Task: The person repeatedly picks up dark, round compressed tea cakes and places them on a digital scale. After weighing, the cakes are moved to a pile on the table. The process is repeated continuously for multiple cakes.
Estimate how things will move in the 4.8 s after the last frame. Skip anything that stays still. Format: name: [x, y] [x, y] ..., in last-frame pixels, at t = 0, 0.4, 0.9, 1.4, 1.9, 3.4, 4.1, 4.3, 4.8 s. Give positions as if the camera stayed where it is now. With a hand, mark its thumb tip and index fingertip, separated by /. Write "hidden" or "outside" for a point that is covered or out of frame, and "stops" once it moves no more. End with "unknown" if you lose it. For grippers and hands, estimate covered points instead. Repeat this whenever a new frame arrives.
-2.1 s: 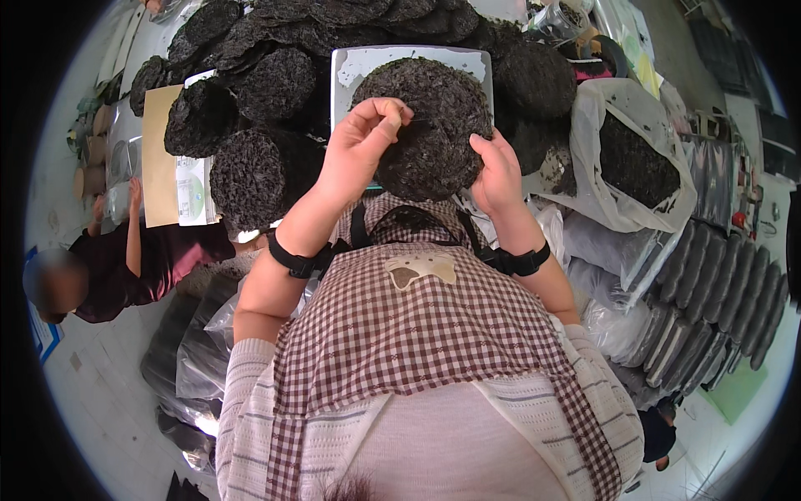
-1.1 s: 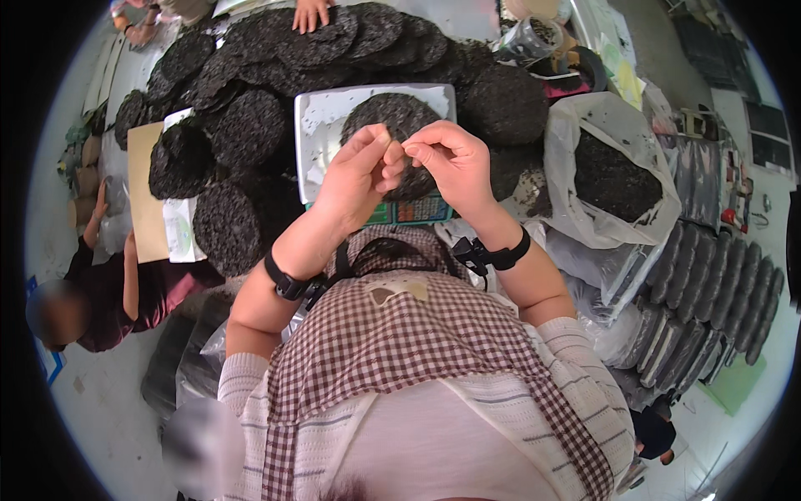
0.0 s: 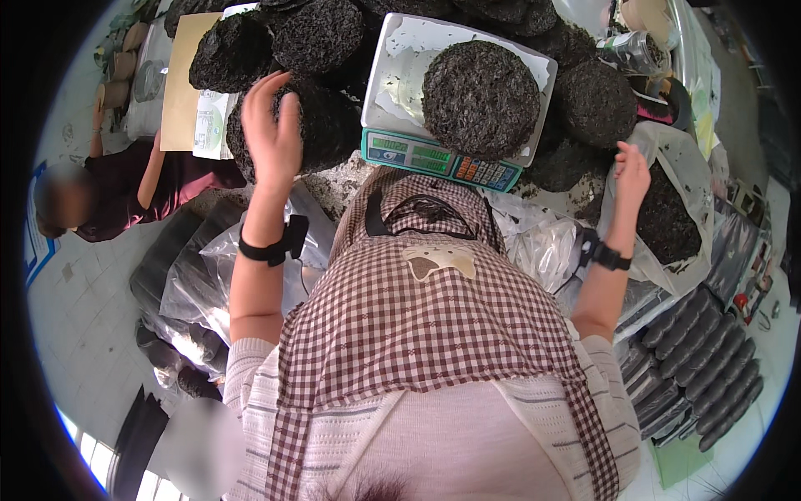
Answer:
dark round tea cake: [481, 100] [481, 100] [464, 80] outside outside outside hidden hidden hidden
dark round tea cake: [595, 104] [595, 104] [595, 104] [595, 104] [595, 104] [438, 141] [460, 97] stops
left hand: [292, 96]/[286, 77] [444, 83]/[427, 47] [416, 102]/[386, 55] [298, 162]/[262, 111] [280, 156]/[259, 107] [302, 121]/[283, 92] [328, 85]/[317, 60] [380, 44]/[369, 25] [419, 75]/[406, 56]
right hand: [633, 146]/[619, 143] [556, 114]/[570, 116] [504, 83]/[509, 68] [545, 61]/[564, 51] [581, 121]/[598, 105] [471, 185]/[452, 167] [586, 185]/[587, 186] [564, 135]/[568, 137] [503, 110]/[522, 99]

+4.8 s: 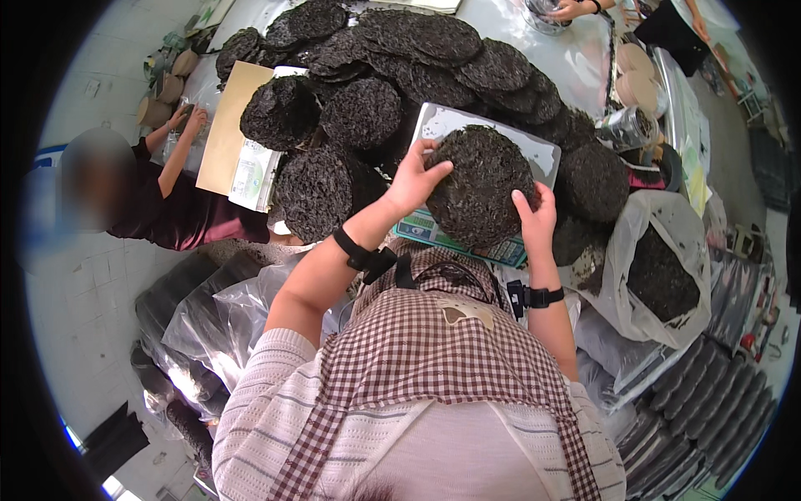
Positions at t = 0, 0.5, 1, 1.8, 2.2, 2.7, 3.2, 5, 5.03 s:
dark round tea cake: [479, 184] [322, 8] [322, 8] hidden hidden hidden hidden hidden hidden
dark round tea cake: [313, 194] [313, 194] [313, 194] [297, 173] [386, 167] [411, 183] [486, 175] hidden hidden
dark round tea cake: [593, 183] [593, 183] [593, 183] [596, 178] [492, 169] [549, 175] hidden hidden hidden
left hand: [447, 161]/[437, 143] [294, 32]/[299, 38] [329, 233]/[304, 174] [290, 206]/[287, 177] [338, 167]/[344, 156] [370, 167]/[384, 151] [360, 165]/[356, 144] [334, 228]/[308, 180] [334, 228]/[309, 178]
right hand: [515, 192]/[531, 181] [585, 212]/[592, 199] [570, 208]/[595, 183] [620, 212]/[620, 201] [524, 222]/[521, 190] [548, 226]/[556, 201] [538, 191]/[563, 184] [619, 257]/[630, 257] [613, 250]/[628, 249]

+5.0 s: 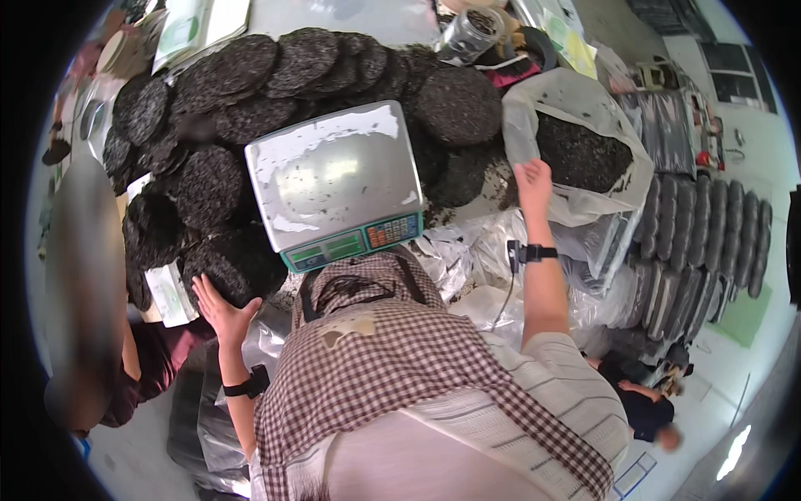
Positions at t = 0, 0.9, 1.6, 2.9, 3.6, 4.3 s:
dark round tea cake: [220, 273] [220, 273] [220, 273] [220, 273] [197, 270] [353, 174]
left hand: [247, 295]/[200, 268] [242, 293]/[196, 258] [338, 180]/[326, 148] [254, 288]/[206, 261] [167, 305]/[165, 288] [235, 257]/[211, 235]
right hand: [514, 168]/[529, 159] [479, 136]/[480, 131] [474, 138]/[476, 137] [463, 142]/[465, 109] [495, 118]/[483, 119] [445, 180]/[466, 159]

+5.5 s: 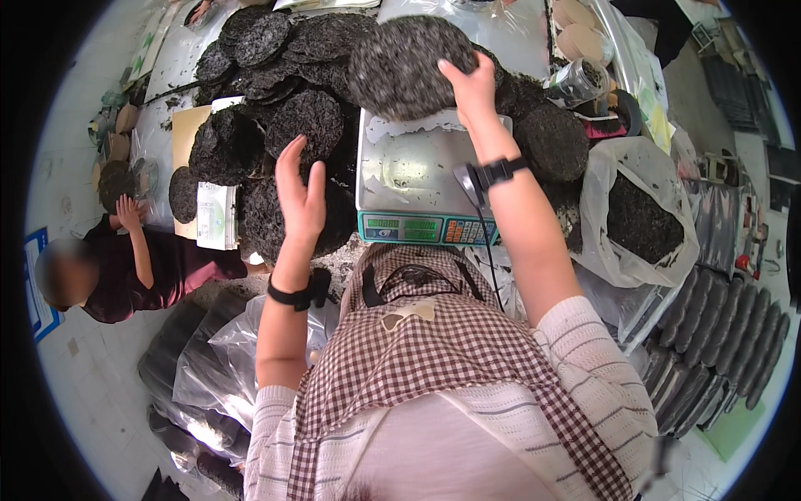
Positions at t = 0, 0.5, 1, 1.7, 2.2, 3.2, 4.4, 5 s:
dark round tea cake: [411, 68] [365, 41] [365, 41] hidden hidden hidden hidden hidden
dark round tea cake: [275, 218] [275, 218] [275, 218] [277, 218] [321, 188] [433, 167] stops
dark round tea cake: [552, 143] [552, 143] [552, 139] [533, 168] [506, 121] hidden hidden hidden
thin dark tea cake piece: [529, 206] [529, 206] [529, 206] [529, 206] [529, 206] [529, 206] [545, 210] [453, 196]
left hand: [321, 165]/[304, 139] [305, 249]/[271, 201] [290, 255]/[267, 202] [291, 251]/[272, 209] [281, 186]/[301, 181] [289, 196]/[272, 171] [408, 179]/[401, 144] [436, 150]/[425, 120]
right hand: [437, 66]/[465, 56] [539, 161]/[558, 143] [575, 150]/[572, 141] [571, 183]/[561, 169] [565, 171]/[556, 140] [547, 229]/[548, 230] [551, 214]/[558, 209] [473, 196]/[470, 174]

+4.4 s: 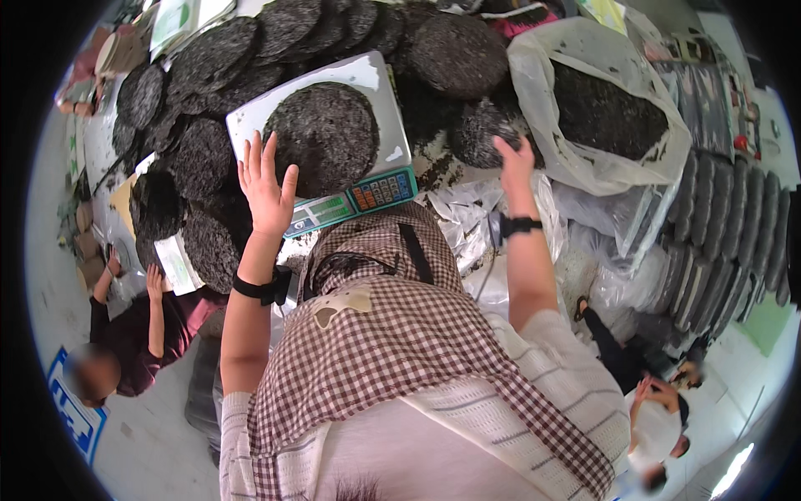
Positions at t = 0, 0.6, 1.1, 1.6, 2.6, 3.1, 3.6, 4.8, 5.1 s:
dark round tea cake: [320, 139] [320, 139] [320, 139] [320, 139] [326, 135] [188, 99] hidden hidden hidden
thin dark tea cake piece: [486, 134] [335, 167] hidden hidden hidden hidden hidden hidden hidden
dark round tea cake: [210, 248] [210, 248] [210, 248] [210, 248] [210, 248] [210, 248] [210, 248] [210, 248] [167, 252]
dark round tea cake: [458, 55] [458, 55] [458, 55] [458, 55] [458, 55] [458, 55] [458, 55] [479, 58] [466, 42]
left hand: [296, 165]/[274, 134] [324, 118]/[302, 93] [216, 163]/[199, 145] [331, 120]/[302, 93] [303, 139]/[265, 138] [183, 123]/[166, 133] [125, 168]/[123, 157] [250, 263]/[213, 241] [166, 285]/[159, 272]
right hand: [491, 137]/[502, 129] [352, 159]/[331, 140] [503, 105]/[525, 85] [347, 90]/[368, 71] [393, 139]/[415, 129] [370, 111]/[387, 80] [484, 170]/[498, 153] [509, 74]/[501, 58] [481, 55]/[482, 43]

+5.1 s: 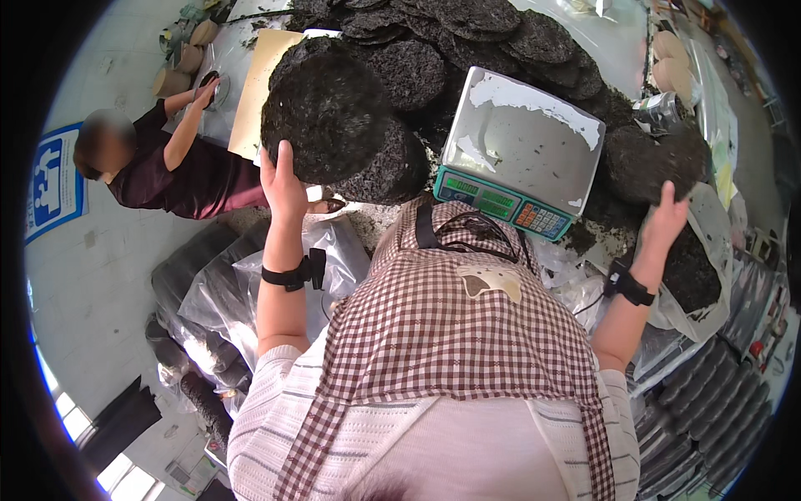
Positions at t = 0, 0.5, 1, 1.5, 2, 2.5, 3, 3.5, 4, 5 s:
dark round tea cake: [325, 118] [518, 141] [522, 141] [514, 136] [494, 134] [500, 138] [515, 138] [526, 36] hidden hidden
small dark tea fragment: hidden hidden hidden hidden [590, 224] [586, 176] hidden hidden hidden hidden
left hand: [294, 144]/[294, 128] [402, 129]/[395, 109] [386, 141]/[379, 119] [489, 126]/[465, 98] [465, 123]/[444, 92] [450, 115]/[437, 102] [502, 138]/[487, 100] [424, 118]/[403, 80] [372, 202]/[353, 148] [361, 196]/[346, 149]
right hand: [660, 176]/[663, 168] [551, 152]/[558, 145] [608, 245]/[607, 248] [547, 166]/[564, 162] [581, 230]/[597, 219] [578, 183]/[600, 156] [558, 166]/[568, 167] [570, 56]/[576, 58] [624, 180]/[634, 178] [683, 124]/[684, 129]

